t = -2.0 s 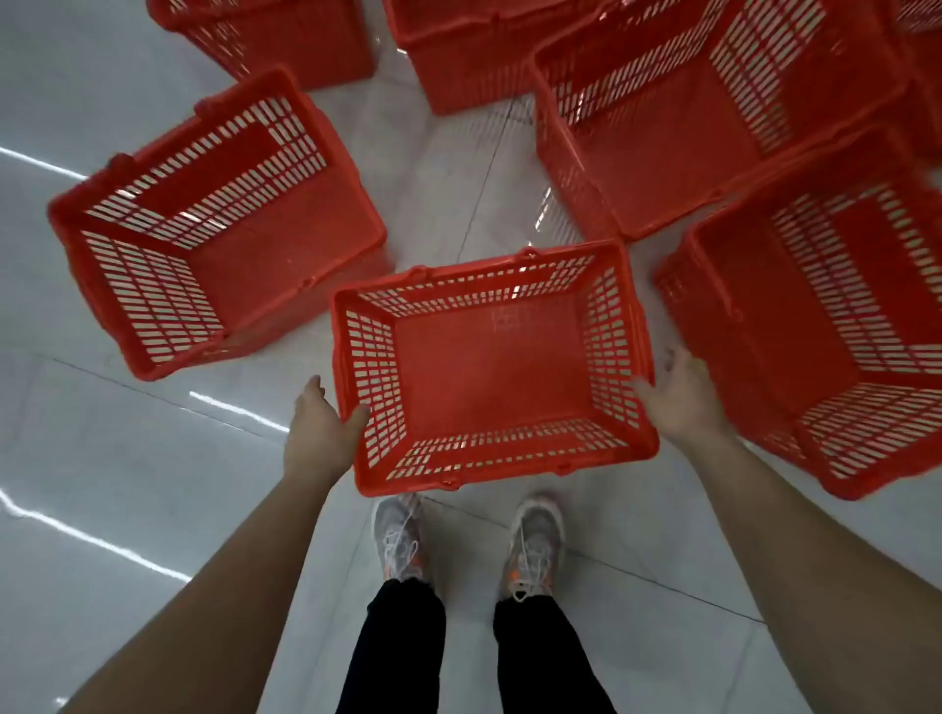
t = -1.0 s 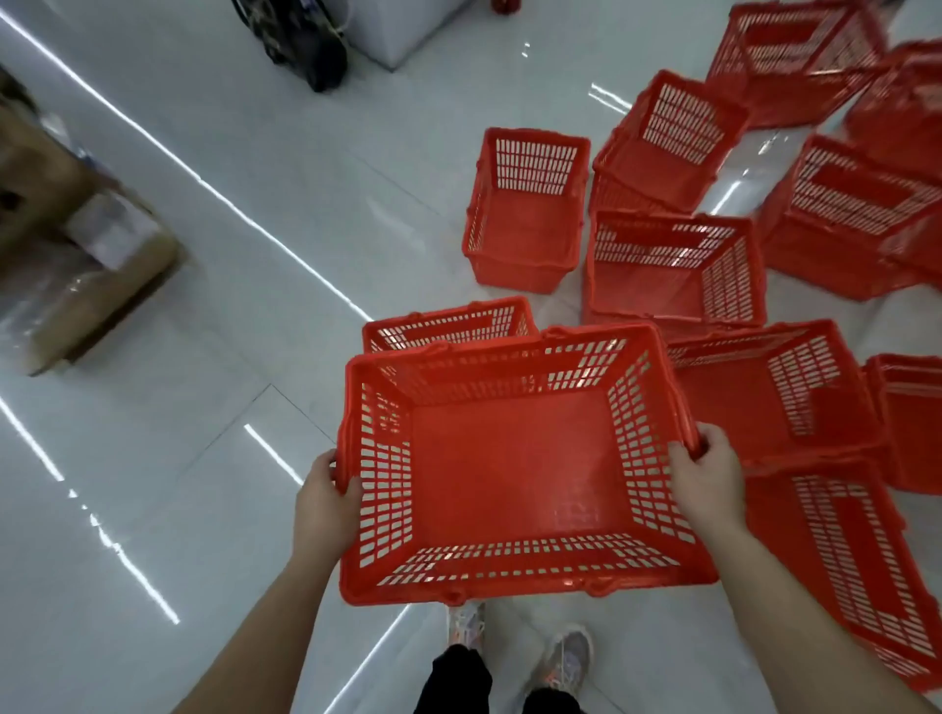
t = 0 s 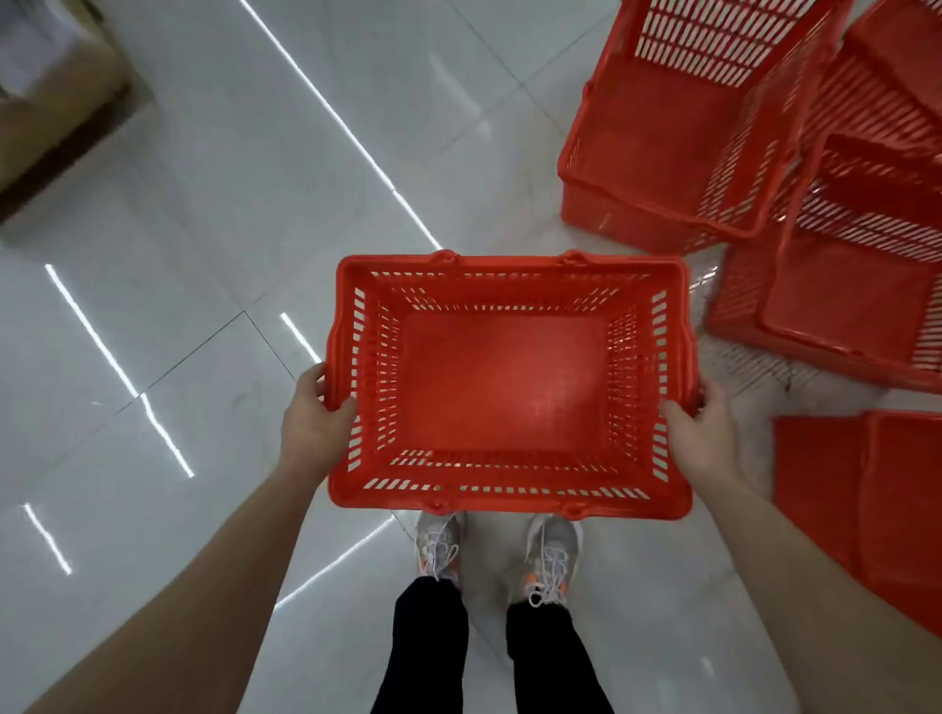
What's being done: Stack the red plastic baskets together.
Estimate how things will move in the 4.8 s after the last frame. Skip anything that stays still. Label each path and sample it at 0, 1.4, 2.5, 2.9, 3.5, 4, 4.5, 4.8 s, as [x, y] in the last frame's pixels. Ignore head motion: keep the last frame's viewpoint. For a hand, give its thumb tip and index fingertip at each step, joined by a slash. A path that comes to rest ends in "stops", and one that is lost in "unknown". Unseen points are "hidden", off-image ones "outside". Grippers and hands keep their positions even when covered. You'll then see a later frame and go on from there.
red plastic basket: [509, 386] [569, 211] [716, 56] [704, 57] [718, 87] [631, 120] [615, 29] [615, 29]
red plastic basket: [509, 386] [573, 195] [723, 42] [706, 50] [714, 87] [626, 124] [609, 39] [609, 39]
red plastic basket: [692, 118] [692, 118] [692, 118] [692, 118] [687, 119] [614, 137] [602, 53] [602, 53]
left hand: [364, 383]/[326, 363] outside outside outside outside outside outside outside
right hand: [661, 399]/[669, 374] outside [856, 84]/[902, 128] [784, 73]/[809, 111] [771, 89]/[796, 137] [705, 93]/[722, 140] [766, 19]/[804, 69] outside

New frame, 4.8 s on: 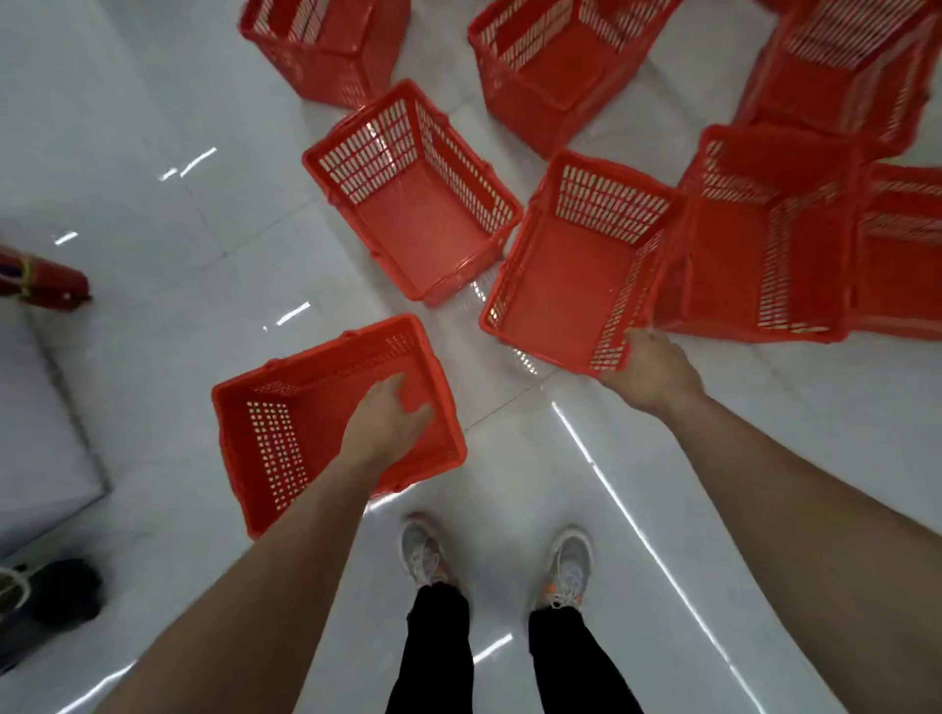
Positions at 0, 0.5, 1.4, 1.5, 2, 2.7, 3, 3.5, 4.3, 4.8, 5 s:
red plastic basket: [765, 236] [765, 236] [765, 236] [741, 241] [743, 250] [798, 238] [803, 183] [557, 372] [308, 421] [339, 417] [342, 426]
left hand: [429, 405]/[404, 380] [806, 299]/[749, 244] [731, 258]/[706, 248] [718, 254]/[695, 243] [720, 272]/[706, 257] [783, 241]/[758, 229] [837, 227]/[800, 213] [650, 644]/[598, 652] [336, 555]/[321, 578] [379, 495]/[364, 510] [386, 476]/[369, 511]
right hand: [595, 373]/[621, 338] outside [838, 287]/[853, 276] [840, 288]/[857, 276] [848, 283]/[854, 271] outside outside [800, 198]/[754, 192] [291, 328]/[273, 323] [339, 341]/[319, 341] [381, 328]/[356, 313]

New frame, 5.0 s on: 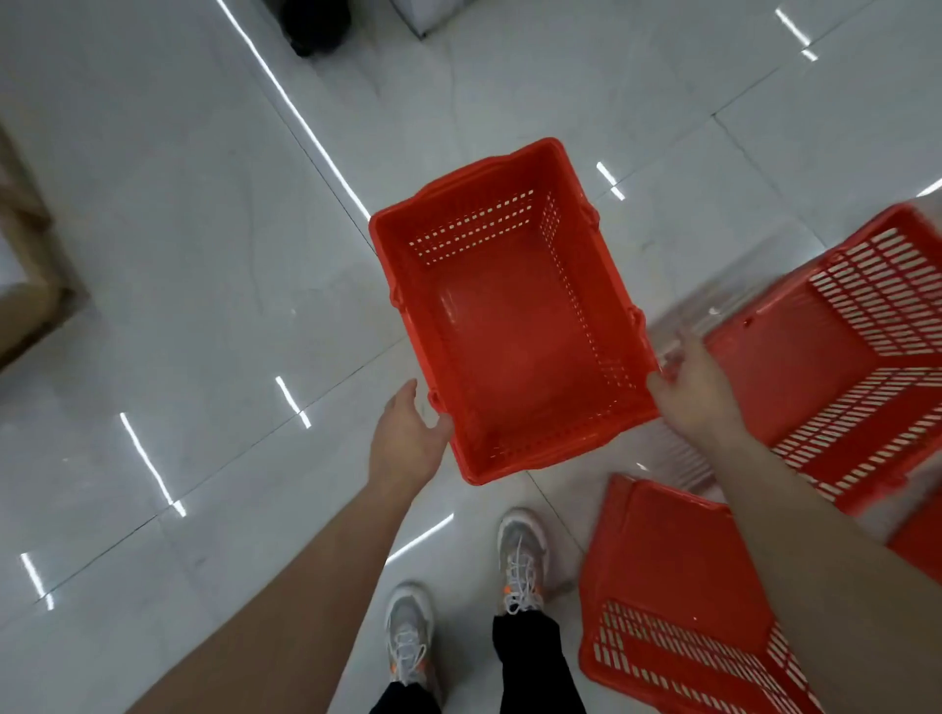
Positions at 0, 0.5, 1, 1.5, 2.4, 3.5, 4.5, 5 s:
red plastic basket: [684, 604] [684, 604] [684, 604] [716, 580] [737, 656] [517, 295] [500, 295] [500, 295]
left hand: [453, 407]/[410, 380] [560, 542]/[530, 479] [656, 677]/[634, 596] [607, 612]/[610, 567] [505, 698]/[499, 614] [353, 86]/[356, 46] [516, 200]/[528, 175] [763, 384]/[754, 330]
right hand: [653, 379]/[671, 337] [800, 618]/[839, 604] outside outside outside [617, 508]/[594, 516] [640, 395]/[674, 430] [886, 557]/[909, 575]

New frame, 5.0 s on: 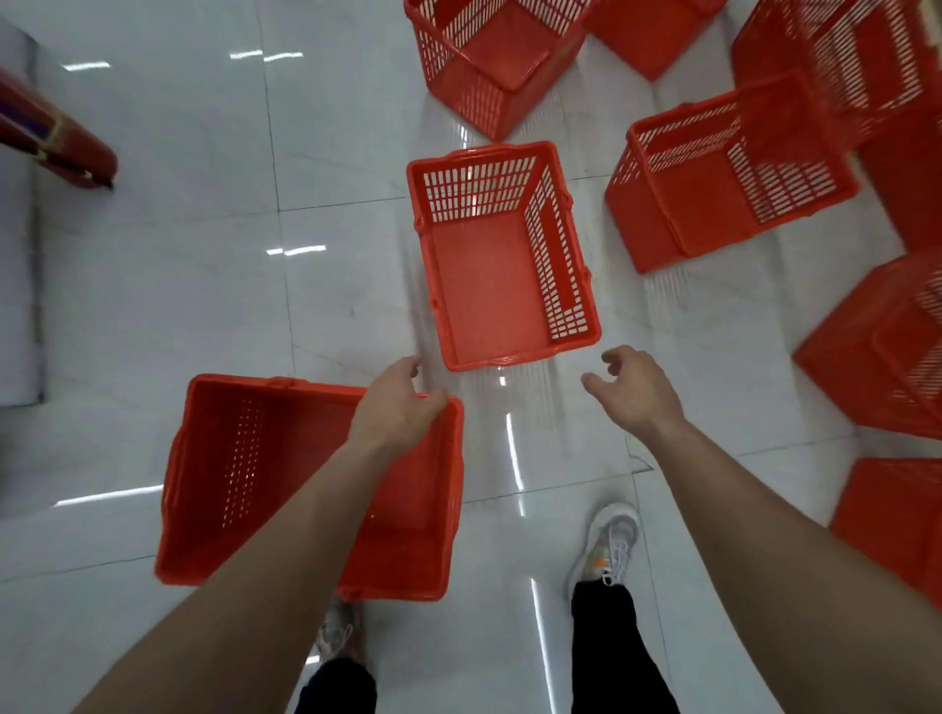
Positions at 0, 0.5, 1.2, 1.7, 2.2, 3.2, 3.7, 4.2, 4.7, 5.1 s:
red plastic basket: [503, 255] [503, 255] [503, 251] [539, 140] [313, 309] [286, 491] [218, 491] stops
red plastic basket: [729, 172] [729, 172] [729, 172] [729, 172] [729, 172] [729, 172] [729, 172] [729, 172] [729, 172] [705, 181]
left hand: [444, 387]/[414, 358] [480, 306]/[441, 301] [441, 275]/[427, 275] [432, 208]/[418, 208] [197, 519]/[167, 523] [293, 574]/[269, 591] [402, 321]/[363, 320] [684, 154]/[648, 132] [776, 130]/[727, 105] [694, 171]/[654, 144]
right hand: [583, 373]/[606, 355] [649, 271]/[658, 255] [563, 240]/[562, 234] [609, 56]/[595, 38] [303, 95]/[276, 76] [327, 402]/[313, 390] [486, 222]/[470, 200] [821, 161]/[824, 150] [909, 200]/[921, 193] [843, 162]/[861, 149]

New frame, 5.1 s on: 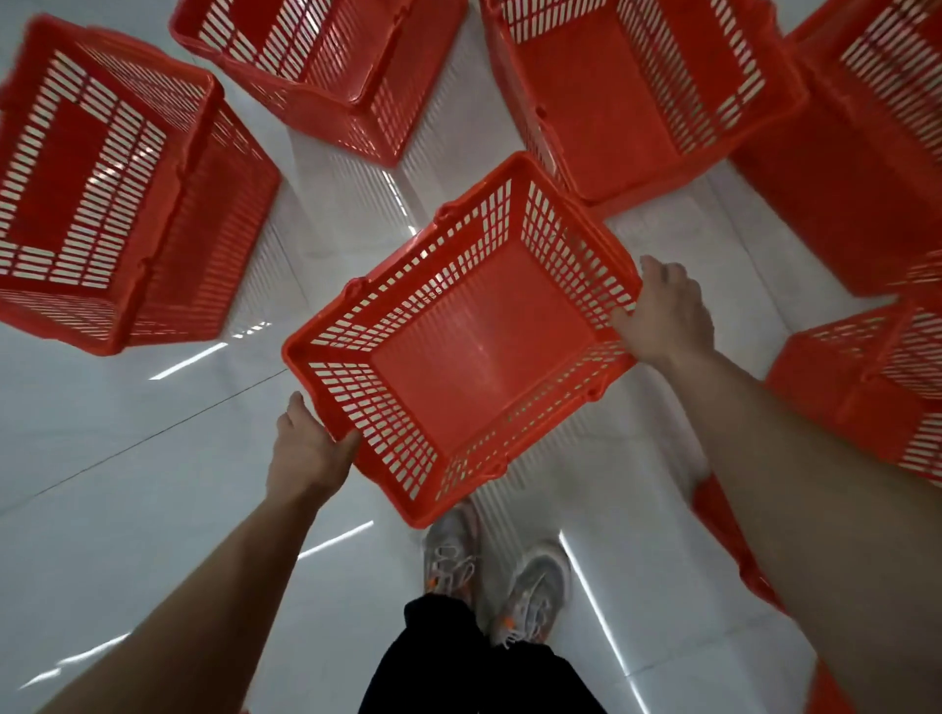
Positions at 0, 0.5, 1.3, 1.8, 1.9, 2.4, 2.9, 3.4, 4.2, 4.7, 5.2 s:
red plastic basket: [464, 339] [432, 388] outside outside outside outside outside outside stops
left hand: [367, 423]/[300, 393] [269, 441]/[232, 420] outside unknown
right hand: [616, 311]/[649, 269] [579, 329]/[597, 292] outside unknown

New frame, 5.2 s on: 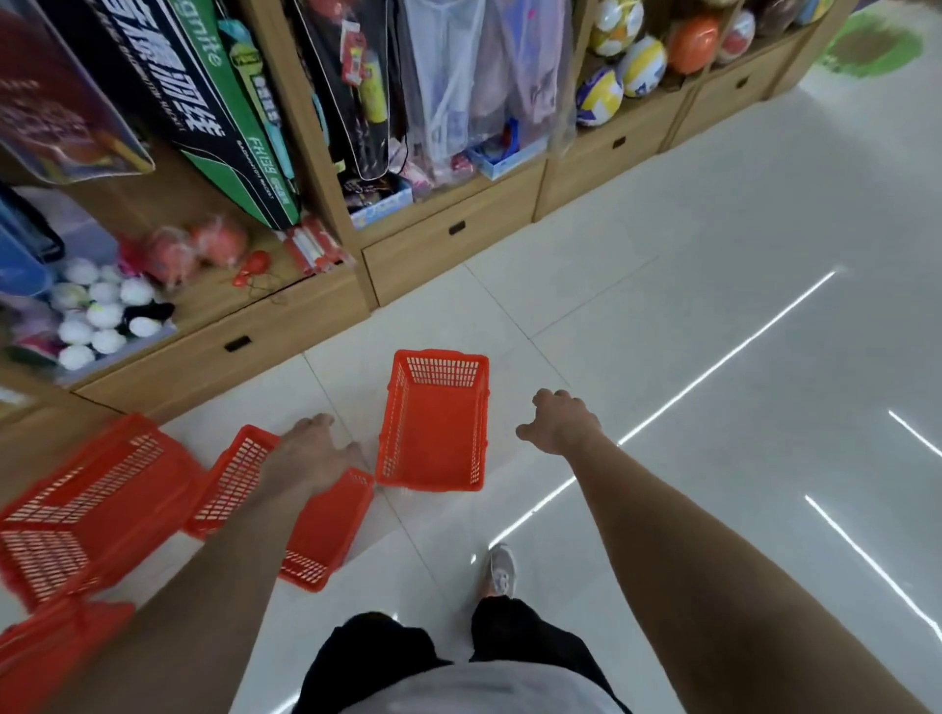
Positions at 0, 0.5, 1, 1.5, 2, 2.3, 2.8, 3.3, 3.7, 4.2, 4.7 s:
red plastic basket: [434, 420] [434, 420] [446, 434] [443, 427] [393, 357] [342, 419] outside outside outside outside outside
left hand: [360, 440]/[328, 416] [355, 360]/[337, 352] [396, 406]/[380, 404] [386, 407]/[385, 402] [319, 372]/[314, 373] [272, 495]/[268, 497] outside outside outside outside outside
right hand: [520, 428]/[540, 401] [458, 342]/[479, 331] [464, 391]/[483, 379] [472, 376]/[478, 383] [427, 273]/[420, 276] [354, 295]/[339, 295] outside outside outside outside outside

